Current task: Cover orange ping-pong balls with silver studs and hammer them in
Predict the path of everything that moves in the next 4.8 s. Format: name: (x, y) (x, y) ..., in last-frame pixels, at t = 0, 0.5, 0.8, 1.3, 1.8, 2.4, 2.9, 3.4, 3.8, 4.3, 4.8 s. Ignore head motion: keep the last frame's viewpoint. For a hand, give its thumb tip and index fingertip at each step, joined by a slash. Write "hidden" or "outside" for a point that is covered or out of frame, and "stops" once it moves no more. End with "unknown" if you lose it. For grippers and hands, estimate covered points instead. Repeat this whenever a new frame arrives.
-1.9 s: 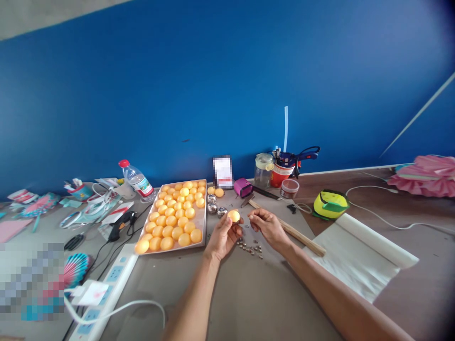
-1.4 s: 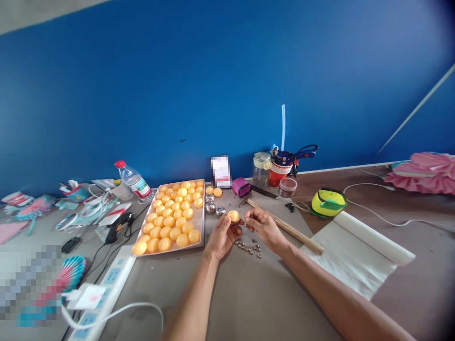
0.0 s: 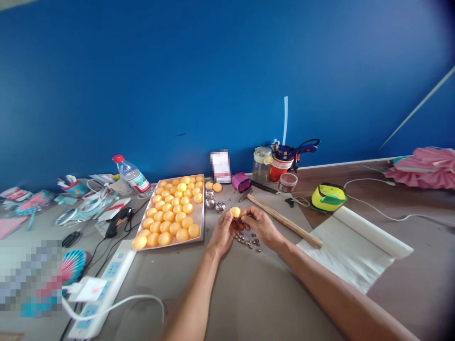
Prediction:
left hand: (231, 212)/(240, 216) (232, 213)/(240, 216) (223, 208)/(233, 210) (224, 208)/(227, 201) (228, 212)/(228, 202) (231, 213)/(232, 210) (235, 215)/(235, 210) (237, 217)/(236, 212) (229, 211)/(233, 209) stops

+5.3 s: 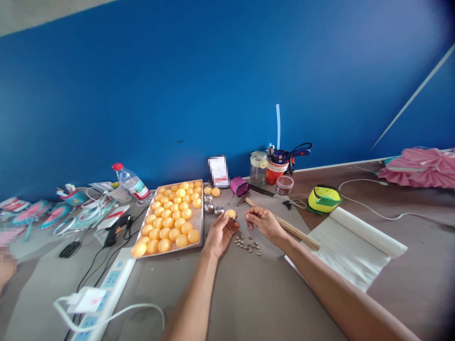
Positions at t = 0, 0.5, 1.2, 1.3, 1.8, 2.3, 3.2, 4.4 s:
silver stud: (246, 216) (239, 222) hidden hidden hidden hidden hidden hidden
right hand: (246, 216)/(246, 218) (242, 221)/(241, 222) (243, 223)/(242, 224) (242, 222)/(242, 223) (250, 225)/(244, 228) (243, 236)/(238, 237) (250, 221)/(248, 223) (247, 219)/(242, 217)

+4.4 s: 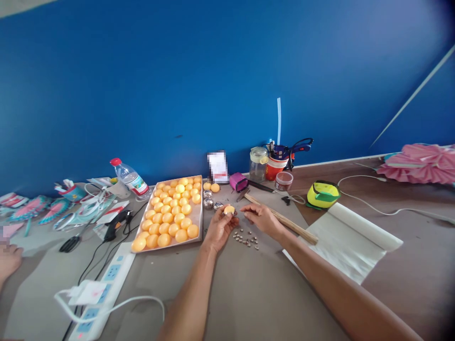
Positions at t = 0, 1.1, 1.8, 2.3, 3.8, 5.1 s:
right hand: (246, 214)/(241, 212) (243, 217)/(241, 218) (244, 216)/(244, 217) (245, 228)/(239, 228) (242, 218)/(240, 220) (260, 209)/(262, 207)

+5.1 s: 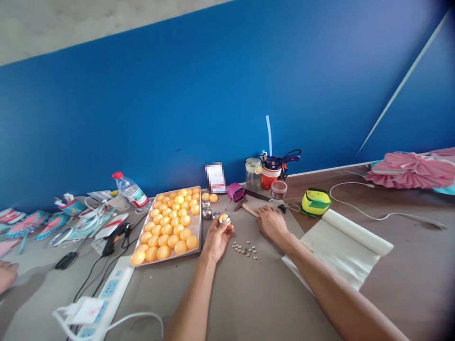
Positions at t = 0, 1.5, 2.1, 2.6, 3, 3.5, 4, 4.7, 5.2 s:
wooden-handled hammer: (274, 224) (248, 226) (247, 229) (251, 223) (250, 225) (249, 225) (247, 225) (245, 233) (249, 225)
left hand: (227, 222)/(225, 216) (213, 216)/(222, 220) (211, 216)/(221, 221) (210, 217)/(220, 221) (207, 217)/(218, 221) (217, 220)/(219, 218) (213, 217)/(220, 217) (210, 217)/(219, 220) (209, 216)/(219, 218)
right hand: (258, 218)/(260, 216) (244, 221)/(250, 231) (243, 221)/(250, 231) (243, 218)/(246, 228) (242, 220)/(244, 228) (244, 218)/(250, 228) (243, 219)/(249, 229) (240, 226)/(245, 236) (242, 219)/(247, 230)

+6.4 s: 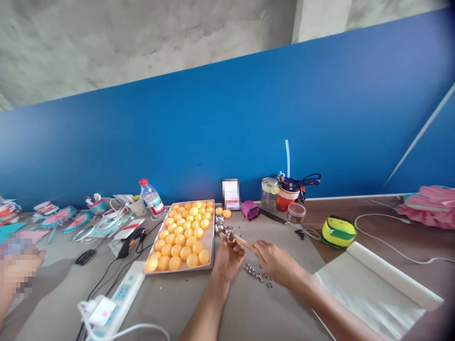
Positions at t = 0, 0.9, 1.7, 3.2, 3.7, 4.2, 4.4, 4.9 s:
orange ping-pong ball with studs: (230, 239) (234, 235) (234, 236) (236, 236) (237, 236) (240, 234) (243, 235) (248, 238)
wooden-handled hammer: (262, 254) (290, 249) (294, 253) stops
silver stud: hidden hidden hidden hidden (260, 248) (256, 237) (256, 239) (252, 244)
left hand: (225, 231)/(233, 239) (231, 232)/(236, 235) (231, 233)/(235, 231) (234, 233)/(238, 231) (234, 233)/(238, 231) (237, 234)/(237, 226) (239, 235)/(240, 227) (244, 238)/(246, 232)
right hand: (258, 248)/(259, 257) (268, 248)/(263, 249) (268, 264)/(258, 268) (278, 281)/(275, 281) (263, 252)/(264, 254) (262, 240)/(258, 240) (258, 241)/(257, 239) (256, 244)/(255, 245)

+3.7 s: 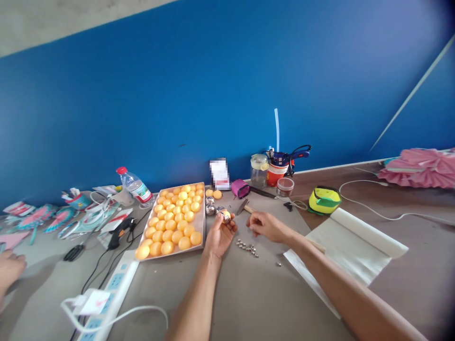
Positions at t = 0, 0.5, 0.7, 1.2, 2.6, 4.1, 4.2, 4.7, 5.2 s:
orange ping-pong ball with studs: (225, 217) (228, 215) (231, 215) (237, 217) (227, 216) (237, 219) stops
silver stud: (248, 225) (244, 216) (244, 217) (241, 222) hidden hidden hidden hidden hidden
left hand: (222, 214)/(226, 212) (225, 215)/(225, 207) (227, 216)/(228, 207) (233, 218)/(235, 212) (226, 215)/(228, 212) (238, 223)/(241, 218) stops
right hand: (251, 228)/(252, 230) (249, 218)/(246, 218) (246, 219)/(245, 217) (244, 222)/(243, 223) (249, 240)/(247, 246) (244, 222)/(242, 224) stops

